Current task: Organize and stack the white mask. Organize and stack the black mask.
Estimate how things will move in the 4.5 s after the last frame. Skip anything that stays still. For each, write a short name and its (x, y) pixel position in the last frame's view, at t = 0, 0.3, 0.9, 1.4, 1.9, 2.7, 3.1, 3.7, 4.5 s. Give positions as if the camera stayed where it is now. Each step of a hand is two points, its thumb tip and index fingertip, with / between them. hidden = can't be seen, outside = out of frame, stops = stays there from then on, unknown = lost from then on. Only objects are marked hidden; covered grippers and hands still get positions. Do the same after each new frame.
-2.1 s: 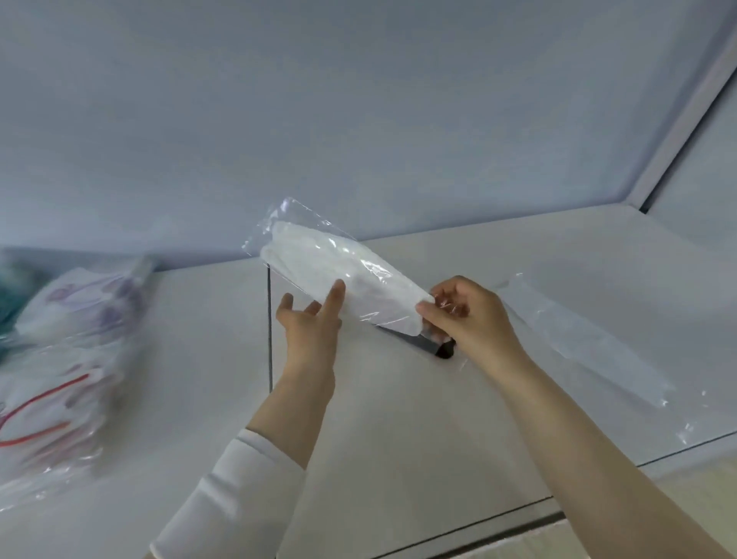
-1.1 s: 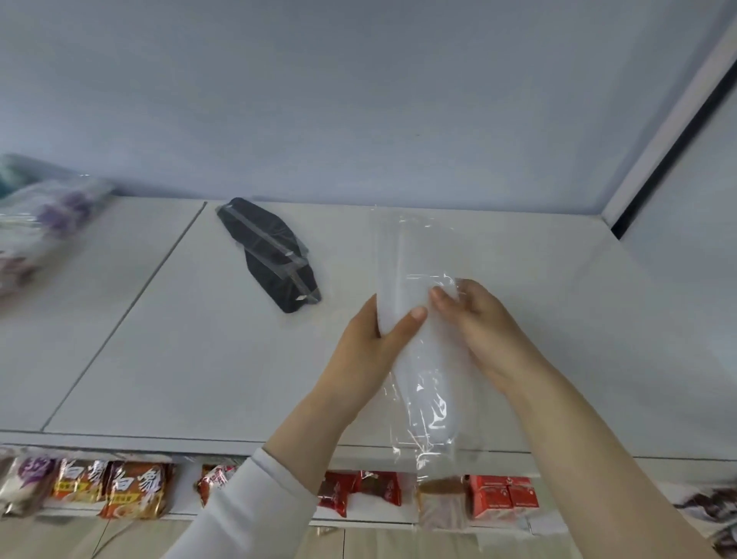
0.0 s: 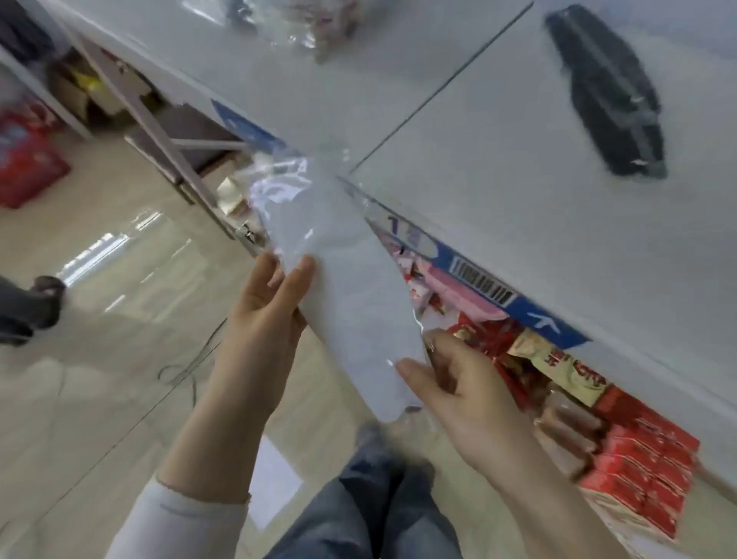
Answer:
white mask in clear wrapper: (340, 294) (117, 427) outside outside outside outside outside stops
white mask in clear wrapper: (342, 296) (107, 431) outside outside outside outside outside stops
black masks in clear wrappers: (607, 92) (607, 92) (607, 92) (607, 92) (607, 92) (607, 92) (607, 92) (607, 92) (533, 107)
left hand: (318, 263)/(316, 239) (73, 397)/(63, 377) outside outside outside outside outside (315, 16)/outside (522, 79)/(503, 56)
right hand: (392, 366)/(393, 367) (197, 450)/(195, 450) (9, 413)/(8, 415) outside outside outside outside (330, 78)/(368, 58) (511, 132)/(569, 93)

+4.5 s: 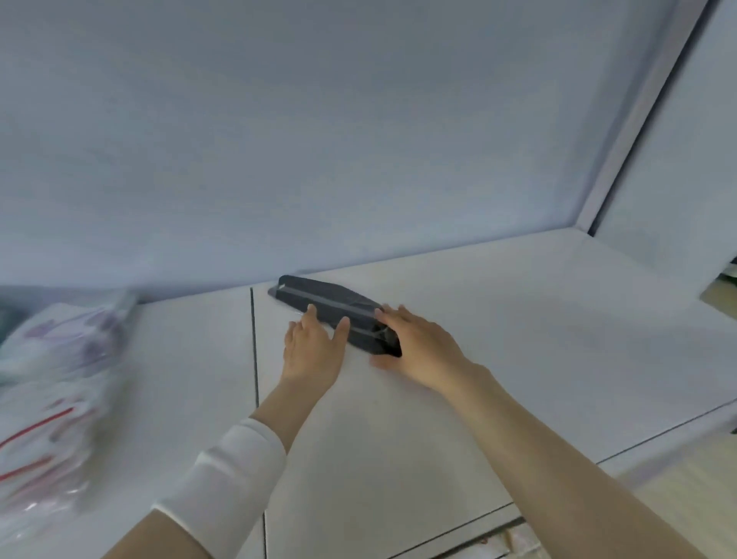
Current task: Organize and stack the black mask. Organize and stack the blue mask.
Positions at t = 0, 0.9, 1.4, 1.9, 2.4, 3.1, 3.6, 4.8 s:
black masks in clear wrappers: (340, 311) (465, 363) (511, 339) (538, 300) outside hidden hidden outside
left hand: (344, 317)/(307, 303) (374, 330)/(352, 331) (455, 344)/(455, 338) (471, 303)/(476, 294) outside unknown
right hand: (368, 353)/(375, 306) (482, 357)/(459, 372) (482, 337)/(482, 341) (487, 339)/(489, 340) outside unknown

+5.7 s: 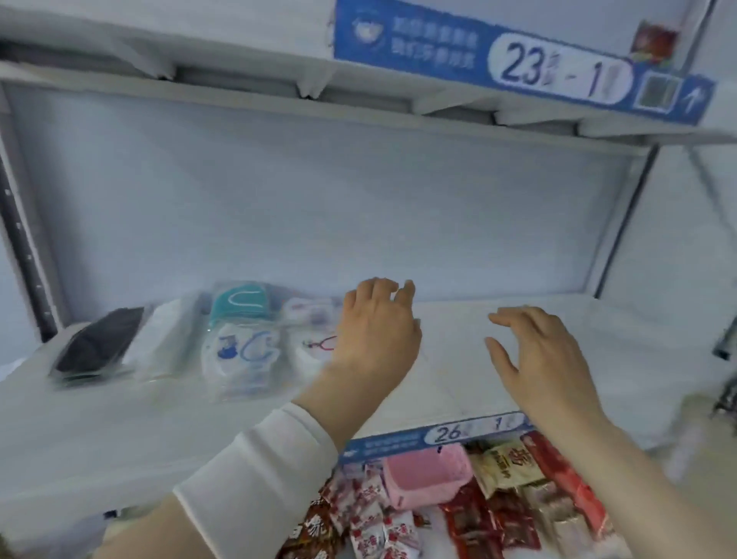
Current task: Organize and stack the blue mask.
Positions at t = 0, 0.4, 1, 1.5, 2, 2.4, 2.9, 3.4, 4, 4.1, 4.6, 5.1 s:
clear pack of blue masks: hidden hidden (624, 75) (606, 81) outside outside outside (572, 2) (544, 13) (528, 15) (530, 28) (565, 18)
clear pack of blue masks: hidden hidden hidden hidden (662, 68) (662, 68) (662, 68) (597, 77) (575, 71) (577, 65) (587, 84) outside
left hand: (418, 305)/(412, 264) outside outside outside outside outside outside outside outside/(526, 8) outside/(496, 8) (528, 1)/(495, 20) outside/(535, 6)
right hand: (492, 347)/(496, 325) outside (721, 18)/(714, 4) (628, 85)/(602, 59) outside (563, 5)/outside (612, 64)/(572, 83) (599, 80)/(579, 100) (614, 70)/(605, 69) (626, 60)/(617, 61) (586, 81)/(581, 83) outside

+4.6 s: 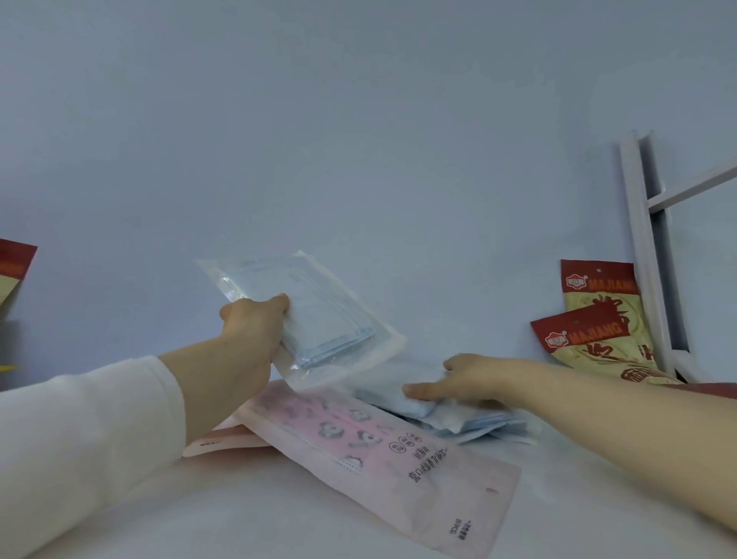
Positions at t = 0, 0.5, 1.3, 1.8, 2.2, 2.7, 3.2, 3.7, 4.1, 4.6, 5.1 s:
clear pack of blue masks: (306, 318) (328, 310) (288, 288) (318, 297) (310, 301) (285, 301) (270, 294) (324, 292) (343, 305) (512, 357) (508, 368)
clear pack of blue masks: (403, 390) (423, 269) (303, 289) (336, 305) (333, 305) (308, 305) (296, 297) (341, 298) (357, 306) (514, 351) (512, 369)
clear pack of blue masks: (472, 421) (472, 421) (450, 384) (417, 286) (383, 300) (347, 304) (332, 293) (369, 307) (378, 312) (523, 342) (519, 369)
clear pack of blue masks: (502, 422) (502, 422) (502, 422) (502, 422) (502, 422) (464, 415) (513, 311) (415, 275) (419, 258) (557, 325) (550, 381)
left hand: (281, 296)/(264, 312) (304, 288)/(296, 298) (292, 264)/(264, 275) (335, 265)/(326, 287) (343, 266)/(332, 276) (312, 270)/(285, 277) (300, 263)/(268, 269) (384, 238)/(356, 246) (398, 236)/(357, 242) (466, 226)/(425, 237) (493, 336)/(463, 316)
right hand: (405, 382)/(438, 365) (445, 260)/(476, 254) (457, 341)/(484, 322) (457, 242)/(454, 239) (443, 242)/(431, 256) (436, 397)/(480, 393) (477, 296)/(511, 301) (409, 269)/(393, 289) (409, 275)/(404, 268) (535, 349)/(503, 278) (588, 356)/(565, 282)

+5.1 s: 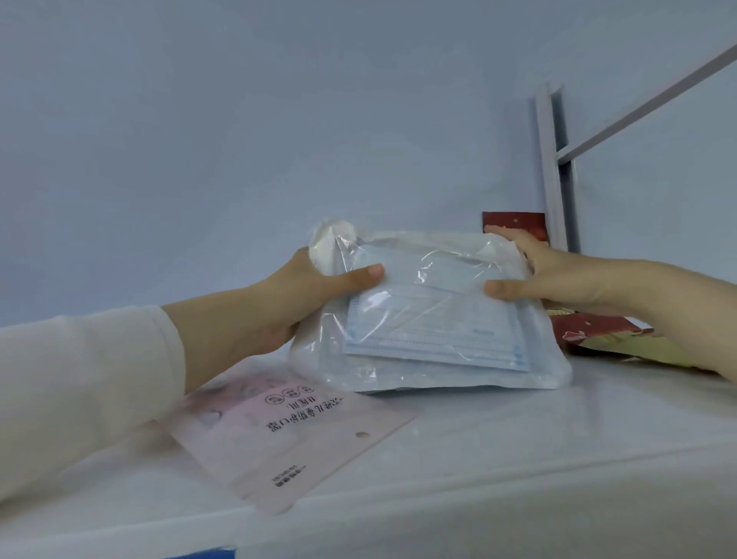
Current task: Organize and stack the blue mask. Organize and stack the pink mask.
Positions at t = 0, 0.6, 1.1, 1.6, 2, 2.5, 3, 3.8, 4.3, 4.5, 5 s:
clear pack of blue masks: (428, 313) (450, 319) (502, 359) (212, 370) stops
clear pack of blue masks: (431, 313) (458, 319) (508, 357) (185, 365) stops
clear pack of blue masks: (433, 311) (462, 320) (510, 355) (274, 357) stops
clear pack of blue masks: (435, 311) (478, 319) (526, 354) (161, 357) stops
pink cartoon mask pack: (282, 421) (282, 421) (282, 421) (282, 421) (282, 421) (263, 369) (232, 302) (188, 254) (47, 233) (53, 255) (21, 244)
left hand: (395, 278)/(377, 265) (401, 252)/(369, 260) (415, 314)/(364, 292) (404, 276)/(365, 271) (136, 262)/(133, 256) (15, 368)/(76, 348) (23, 325)/(40, 322) (47, 237)/(71, 233) (23, 212)/(18, 183) outside/(7, 167) outside/(21, 199)
right hand: (482, 291)/(473, 227) (474, 249)/(480, 210) (482, 296)/(470, 281) (477, 275)/(486, 303) (273, 239)/(316, 232) (185, 349)/(263, 322) (195, 235)/(232, 255) (225, 196)/(245, 201) (122, 214)/(192, 70) (131, 252)/(178, 236) (84, 226)/(109, 249)

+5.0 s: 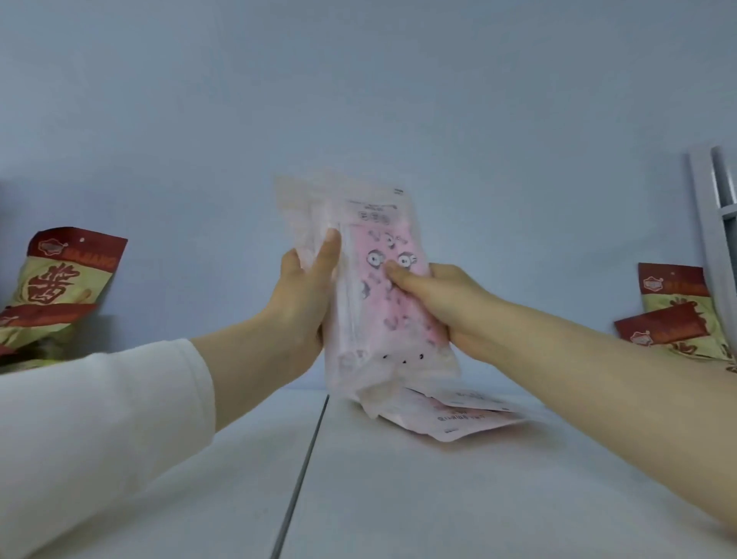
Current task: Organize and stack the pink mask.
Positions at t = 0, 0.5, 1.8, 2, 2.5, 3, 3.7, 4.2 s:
pink cartoon mask pack: (380, 282) (335, 280) (367, 269) (366, 282) (267, 277) (256, 267) (304, 264) (316, 268)
pink cartoon mask pack: (328, 282) (301, 296) (334, 285) (338, 292) (243, 284) (236, 275) (276, 275) (296, 272)
pink cartoon mask pack: (461, 399) (477, 399) (389, 321) (394, 305) (310, 269) (299, 264) (344, 258) (349, 260)
pink cartoon mask pack: (443, 417) (443, 417) (443, 417) (443, 417) (420, 422) (485, 302) (390, 257) (401, 266)
left hand: (335, 231)/(330, 240) (324, 252)/(304, 251) (391, 277)/(366, 255) (432, 292)/(397, 257) (288, 259)/(266, 250) (283, 252)/(246, 237) (346, 268)/(334, 240) (382, 245)/(328, 221)
right hand: (382, 265)/(385, 285) (434, 386)/(481, 391) (418, 285)/(414, 257) (404, 287)/(417, 214) (383, 394)/(433, 364) (459, 314)/(474, 290) (398, 269)/(426, 263) (402, 282)/(385, 254)

